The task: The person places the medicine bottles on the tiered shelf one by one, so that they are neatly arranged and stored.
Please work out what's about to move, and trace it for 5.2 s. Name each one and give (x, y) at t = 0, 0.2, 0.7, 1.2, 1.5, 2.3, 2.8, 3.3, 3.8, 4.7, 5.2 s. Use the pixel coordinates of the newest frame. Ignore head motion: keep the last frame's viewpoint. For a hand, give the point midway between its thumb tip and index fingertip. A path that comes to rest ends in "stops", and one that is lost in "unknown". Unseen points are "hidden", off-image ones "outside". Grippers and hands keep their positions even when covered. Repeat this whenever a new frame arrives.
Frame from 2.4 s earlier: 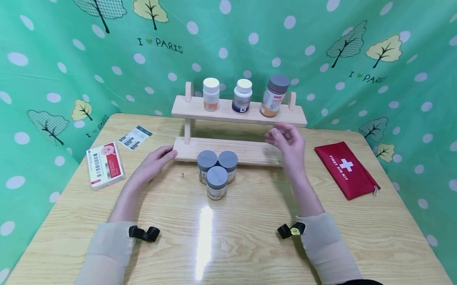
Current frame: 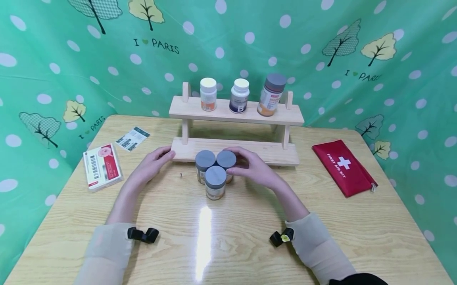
gray-capped bottle with orange and white label: (226, 165) (226, 165) (227, 165) (227, 165) (227, 165) (233, 160) (238, 156) (245, 151) (255, 146) (264, 142) (266, 141)
right hand: (221, 161) (222, 161) (222, 160) (223, 160) (223, 159) (231, 152) (237, 148) (246, 142) (256, 136) (266, 130) (267, 130)

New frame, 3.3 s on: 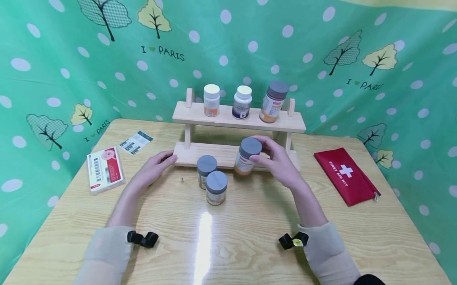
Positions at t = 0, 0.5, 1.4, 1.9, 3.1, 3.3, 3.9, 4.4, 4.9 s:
gray-capped bottle with orange and white label: (247, 156) (257, 151) (266, 147) stops
right hand: (247, 147) (258, 141) (268, 136) (269, 135) (268, 136) (269, 135) (289, 123) (273, 130) (233, 155)

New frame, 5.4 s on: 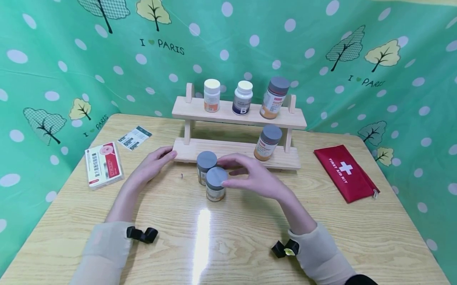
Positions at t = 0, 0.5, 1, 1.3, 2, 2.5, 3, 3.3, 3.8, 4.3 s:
gray-capped bottle with pale label: (216, 184) (216, 184) (216, 184) (216, 185) (217, 185) (219, 186) (227, 178) (231, 173) (239, 157) (239, 143)
right hand: (217, 174) (214, 178) (213, 180) (213, 180) (214, 180) (215, 181) (223, 175) (228, 169) (237, 149) (237, 132)

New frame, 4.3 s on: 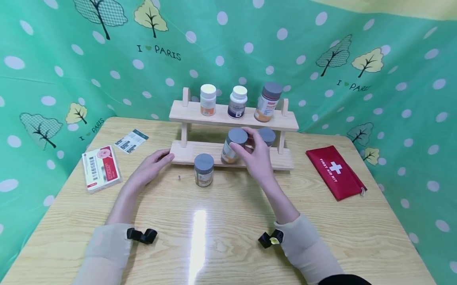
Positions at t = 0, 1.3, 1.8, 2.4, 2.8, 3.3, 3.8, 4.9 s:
right hand: (233, 135) (233, 131) (235, 132) (240, 133) (219, 146) (203, 157) (199, 163) (199, 163)

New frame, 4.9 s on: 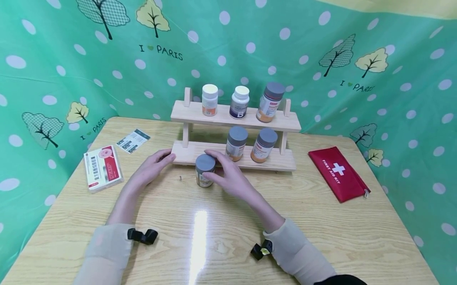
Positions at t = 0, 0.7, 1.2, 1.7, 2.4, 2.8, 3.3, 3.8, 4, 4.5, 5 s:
gray-capped bottle with pale label: (205, 171) (204, 171) (203, 167) (203, 155) (206, 145) stops
right hand: (200, 163) (200, 163) (200, 160) (200, 147) (201, 135) (202, 132) (203, 130) stops

